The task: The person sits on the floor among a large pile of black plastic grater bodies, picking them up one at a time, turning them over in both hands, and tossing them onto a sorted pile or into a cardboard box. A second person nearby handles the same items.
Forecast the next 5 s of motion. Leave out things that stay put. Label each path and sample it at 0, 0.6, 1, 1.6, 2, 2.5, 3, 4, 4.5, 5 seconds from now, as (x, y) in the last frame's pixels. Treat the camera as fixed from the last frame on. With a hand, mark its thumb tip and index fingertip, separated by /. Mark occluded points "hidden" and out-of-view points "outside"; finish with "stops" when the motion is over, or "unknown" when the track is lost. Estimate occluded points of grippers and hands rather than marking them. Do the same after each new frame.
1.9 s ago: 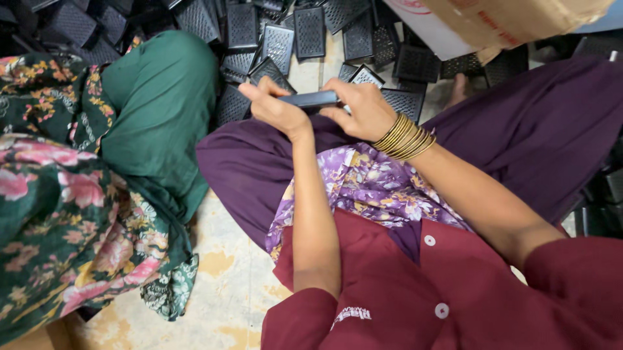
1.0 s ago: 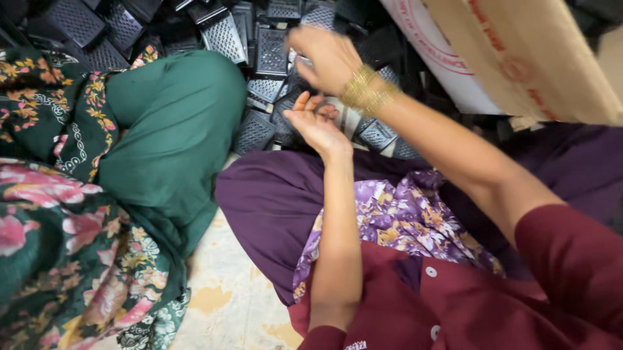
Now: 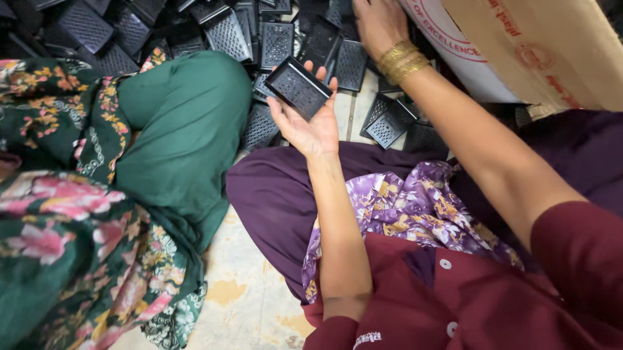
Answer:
black plastic grater half: (298, 88) (368, 83) (358, 87) (353, 81) (354, 89) (367, 90) (362, 88) (362, 91) (366, 93) (350, 128)
perforated black grater half: hidden (395, 104) (377, 91) (373, 80) (372, 81) (379, 83) (374, 86) (373, 89) (377, 93) (351, 123)
left hand: (276, 100)/(280, 70) (346, 78)/(364, 52) (343, 83)/(347, 57) (339, 86)/(335, 62) (341, 82)/(345, 60) (355, 81)/(364, 57) (350, 83)/(357, 54) (347, 87)/(353, 54) (355, 90)/(360, 55) (295, 99)/(324, 117)
right hand: (351, 18)/(354, 7) (395, 85)/(409, 66) (386, 106)/(393, 69) (381, 116)/(386, 61) (377, 109)/(382, 50) (377, 110)/(382, 57) (372, 112)/(375, 56) (373, 115)/(374, 61) (374, 119)/(377, 64) (369, 139)/(362, 116)

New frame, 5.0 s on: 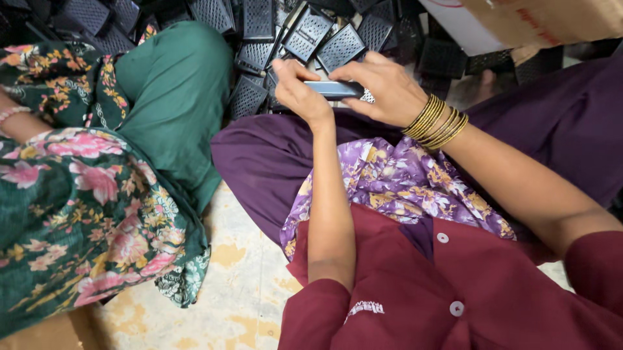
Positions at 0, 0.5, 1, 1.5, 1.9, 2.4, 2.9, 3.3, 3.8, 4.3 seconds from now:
perforated black grater half: (331, 86) (336, 70) hidden hidden hidden hidden hidden hidden hidden hidden
black plastic grater half: hidden hidden hidden (323, 27) (331, 50) (336, 65) (333, 60) (340, 65) stops
perforated black grater half: hidden hidden hidden hidden hidden (371, 52) (358, 60) stops
left hand: (272, 64)/(307, 83) (243, 90)/(281, 63) (266, 86)/(285, 66) (272, 86)/(280, 74) (283, 63)/(281, 54) (301, 47)/(331, 16) (300, 53)/(320, 23) (312, 48)/(328, 17) (324, 46)/(338, 15) (320, 45)/(337, 18)
right hand: (349, 101)/(339, 76) (363, 79)/(378, 67) (355, 19)/outside (332, 30)/(333, 17) (334, 65)/(343, 41) (376, 51)/(373, 35) (358, 84)/(371, 45) (349, 79)/(351, 25) (354, 83)/(350, 28) (350, 85)/(350, 30)

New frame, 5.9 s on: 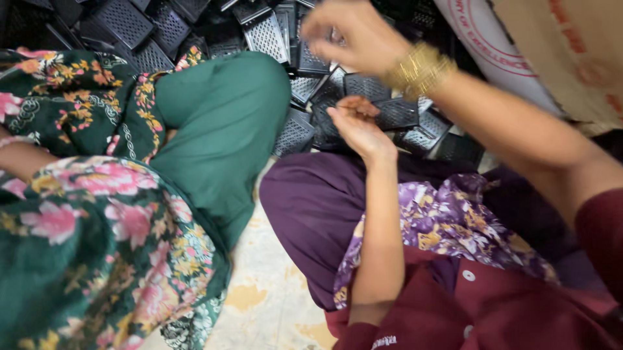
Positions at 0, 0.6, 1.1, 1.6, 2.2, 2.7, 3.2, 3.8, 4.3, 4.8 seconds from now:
black plastic grater half: hidden hidden (388, 83) (398, 102) (361, 96) (369, 93) (402, 102) stops
perforated black grater half: hidden hidden hidden hidden (410, 94) (411, 110) (416, 98) (414, 100) stops
left hand: (331, 110)/(357, 100) (362, 111)/(376, 105) (379, 87)/(360, 65) (361, 86)/(374, 60) (330, 96)/(345, 62) (343, 91)/(364, 60) (383, 86)/(395, 56) (383, 86)/(397, 60) (383, 84)/(398, 60) (380, 88)/(394, 61)

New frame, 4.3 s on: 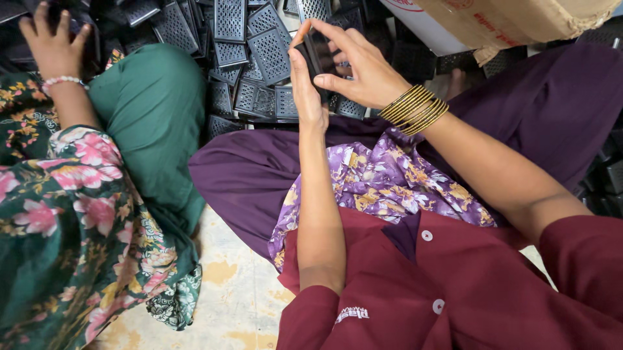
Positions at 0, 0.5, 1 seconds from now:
black plastic grater half: (311, 64) (310, 67) (299, 101)
perforated black grater half: (322, 58) (322, 63) (298, 94)
left hand: (288, 51)/(305, 23) (285, 55)/(301, 26) (236, 86)/(271, 99)
right hand: (319, 83)/(315, 20) (319, 91)/(310, 34) (316, 117)/(300, 83)

